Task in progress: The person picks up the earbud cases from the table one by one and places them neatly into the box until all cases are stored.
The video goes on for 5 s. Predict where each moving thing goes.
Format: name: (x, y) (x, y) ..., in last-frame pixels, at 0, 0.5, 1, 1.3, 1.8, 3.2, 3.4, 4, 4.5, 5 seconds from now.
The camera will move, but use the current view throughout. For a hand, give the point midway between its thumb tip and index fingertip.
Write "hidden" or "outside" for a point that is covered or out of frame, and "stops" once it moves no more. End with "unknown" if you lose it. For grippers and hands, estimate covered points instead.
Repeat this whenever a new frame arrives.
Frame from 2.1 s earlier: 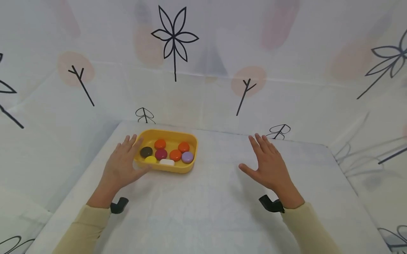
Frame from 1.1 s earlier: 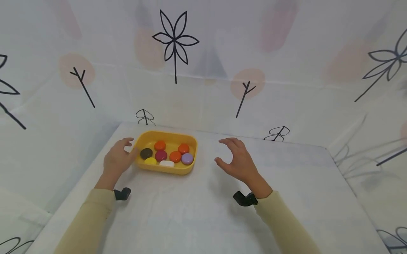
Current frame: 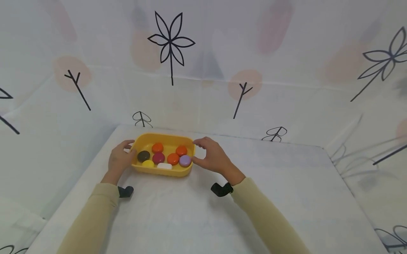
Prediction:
purple earbud case: (185, 161) (185, 161) (185, 161) (184, 161) (184, 161) (182, 161) (182, 161) (181, 158) (181, 155) (182, 152)
right hand: (197, 152) (187, 153) (186, 158) (187, 159) (186, 162) (187, 162) (187, 162) (185, 160) (185, 158) (185, 155)

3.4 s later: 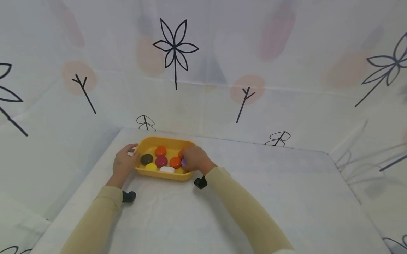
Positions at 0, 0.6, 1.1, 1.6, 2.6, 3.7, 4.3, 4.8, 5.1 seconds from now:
purple earbud case: (185, 164) (184, 161) (184, 158) (185, 155) (189, 153) (200, 152) (205, 155) (210, 157) (213, 158)
right hand: (189, 165) (188, 164) (188, 161) (188, 158) (191, 155) (202, 154) (208, 157) (213, 158) (217, 159)

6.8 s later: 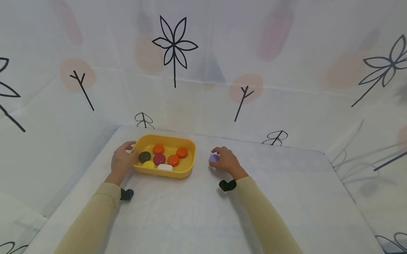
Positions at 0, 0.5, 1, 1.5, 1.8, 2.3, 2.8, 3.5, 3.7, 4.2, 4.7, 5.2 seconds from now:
right hand: (217, 158) (213, 154) (204, 151) (192, 150) (185, 151) (183, 152) (183, 153) (184, 155) stops

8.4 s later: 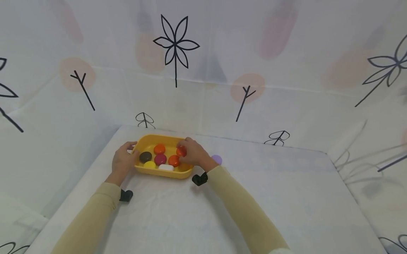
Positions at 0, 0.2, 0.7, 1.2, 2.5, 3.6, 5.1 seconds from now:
orange earbud case: (181, 151) (182, 151) (185, 149) (189, 148) (211, 149) (227, 152) (228, 162)
right hand: (183, 155) (183, 154) (186, 151) (190, 150) (214, 151) (229, 153) (232, 163)

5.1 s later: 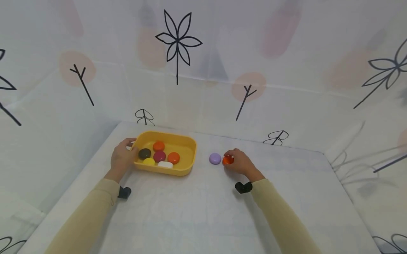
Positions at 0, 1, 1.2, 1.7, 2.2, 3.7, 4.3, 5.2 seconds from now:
right hand: (231, 161) (228, 157) (226, 155) (216, 153) (206, 151) (179, 160) stops

